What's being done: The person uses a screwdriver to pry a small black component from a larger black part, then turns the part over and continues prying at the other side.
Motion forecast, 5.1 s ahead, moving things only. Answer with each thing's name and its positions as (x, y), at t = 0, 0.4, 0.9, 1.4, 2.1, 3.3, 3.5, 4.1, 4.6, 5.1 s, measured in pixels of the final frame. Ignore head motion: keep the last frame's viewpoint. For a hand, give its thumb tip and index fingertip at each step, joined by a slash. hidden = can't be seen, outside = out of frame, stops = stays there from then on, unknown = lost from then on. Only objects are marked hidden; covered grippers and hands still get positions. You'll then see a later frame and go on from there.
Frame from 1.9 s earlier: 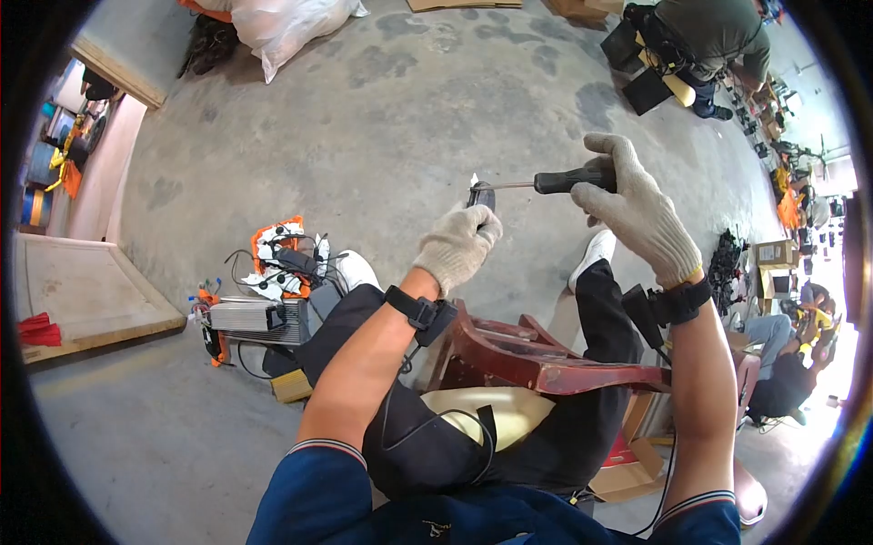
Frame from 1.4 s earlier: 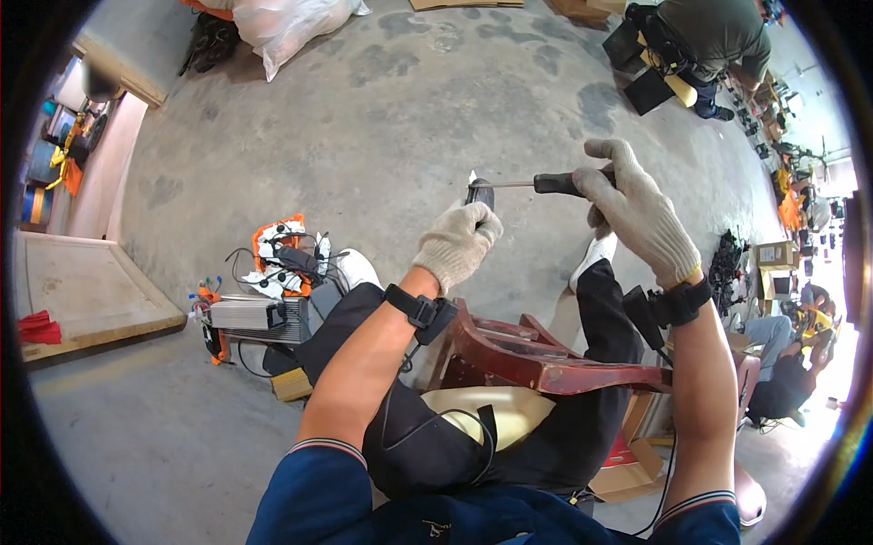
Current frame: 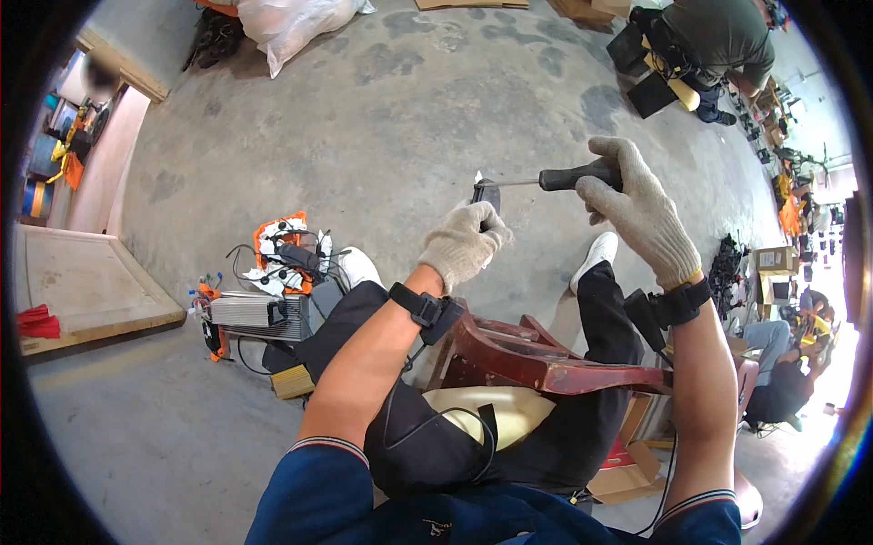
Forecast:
black oblong plastic part: (487, 200) (491, 204) (490, 205) (462, 205) (469, 207) stops
left hand: (491, 235)/(497, 238) (499, 238)/(505, 241) (508, 226)/(505, 234) (455, 178)/(467, 185) (457, 183)/(472, 187) (462, 177)/(476, 187) (462, 176)/(476, 188) (459, 177)/(482, 193) stops

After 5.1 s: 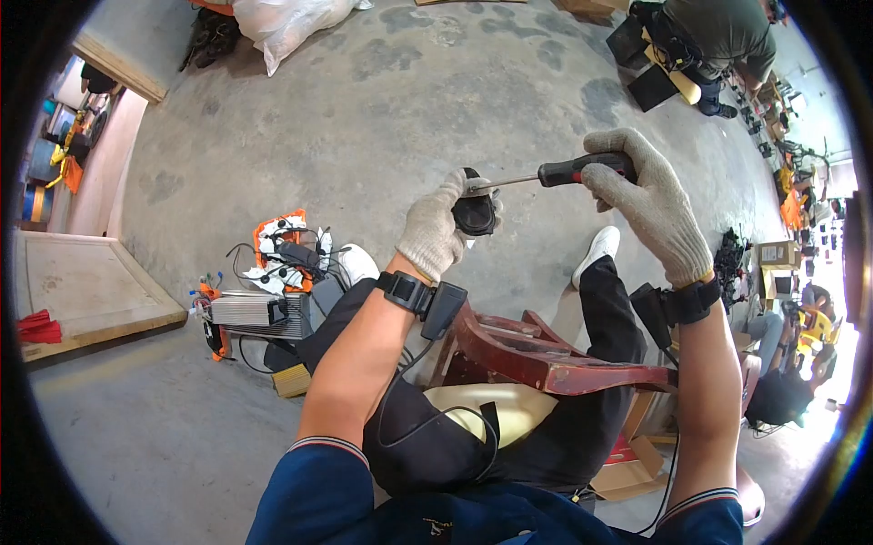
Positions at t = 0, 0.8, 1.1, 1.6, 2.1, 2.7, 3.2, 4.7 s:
left hand: (453, 171)/(479, 183) (475, 183)/(484, 186) (472, 184)/(481, 188) (459, 173)/(474, 176) (460, 175)/(474, 176) (459, 175)/(472, 177) (460, 177)/(476, 178) (465, 180)/(481, 185)

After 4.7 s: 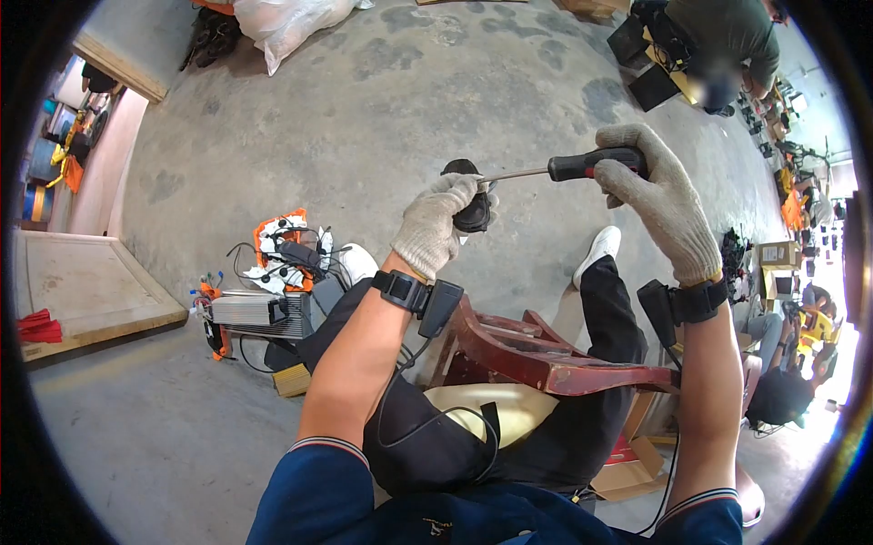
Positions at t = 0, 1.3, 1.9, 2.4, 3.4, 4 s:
black oblong plastic part: (468, 199) (462, 189) (460, 185) (461, 184) stops
left hand: (466, 180)/(482, 184) (468, 179)/(472, 175) (431, 160)/(466, 164) (428, 157)/(468, 161) (443, 160)/(463, 160) (443, 157)/(463, 160)
right hand: (602, 166)/(602, 144) (612, 154)/(613, 135) (614, 155)/(612, 133) (616, 155)/(612, 133) (602, 161)/(601, 142) (607, 160)/(604, 139)

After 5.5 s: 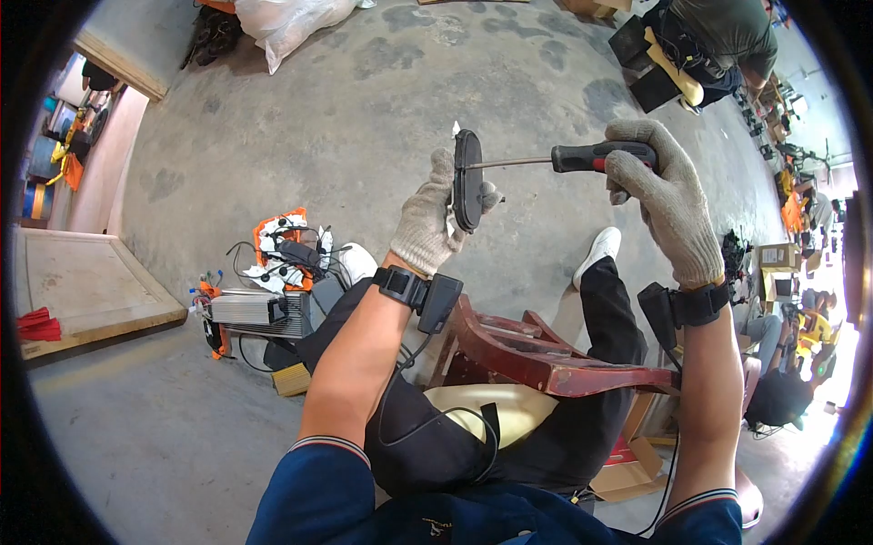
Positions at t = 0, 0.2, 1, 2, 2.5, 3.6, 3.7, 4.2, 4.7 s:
screwdriver with black and red handle: (563, 159) (563, 159) (561, 162) (557, 174) (579, 176) (580, 176) (571, 177) stops
black oblong plastic part: (467, 180) (466, 180) (469, 182) (469, 190) (453, 191) stops
left hand: (433, 153)/(471, 171) (433, 152)/(470, 170) (439, 153)/(470, 173) (456, 175)/(473, 170) (434, 172)/(458, 171) stops
right hand: (614, 155)/(609, 137) (613, 156)/(610, 136) (609, 158)/(606, 139) (597, 179)/(598, 157) (609, 179)/(609, 159) (607, 177)/(612, 150) (602, 182)/(608, 156) (595, 173)/(605, 142) (595, 179)/(603, 148)

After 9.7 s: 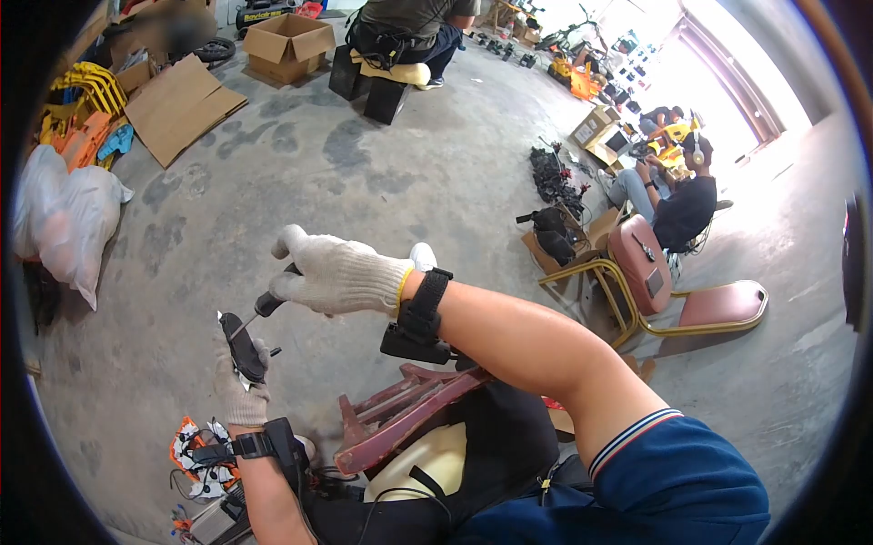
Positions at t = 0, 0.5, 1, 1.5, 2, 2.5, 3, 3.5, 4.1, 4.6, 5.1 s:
screwdriver with black and red handle: (267, 302) (267, 299) (265, 297) (267, 299) (264, 302) (268, 294) (276, 293) (279, 289) (291, 276) (150, 218) (96, 344)
black oblong plastic part: (243, 347) (245, 342) (245, 342) (245, 342) (246, 341) (244, 341) (185, 351) (189, 355) (211, 325) (168, 346) (130, 462)
left hand: (215, 337)/(234, 333) (214, 337)/(234, 325) (216, 335)/(236, 328) (216, 336)/(235, 327) (215, 335)/(235, 324) (222, 327)/(243, 323) (178, 343)/(181, 334) (185, 344)/(184, 340) (232, 341)/(217, 316) (183, 346)/(182, 335) (120, 455)/(118, 449)
right hand: (285, 291)/(291, 252) (282, 288)/(291, 250) (282, 285)/(294, 248) (282, 284)/(293, 251) (271, 289)/(283, 255) (267, 271)/(281, 259) (275, 267)/(288, 253) (281, 267)/(288, 253) (292, 251)/(298, 243) (129, 200)/(141, 171) (97, 343)/(100, 332)

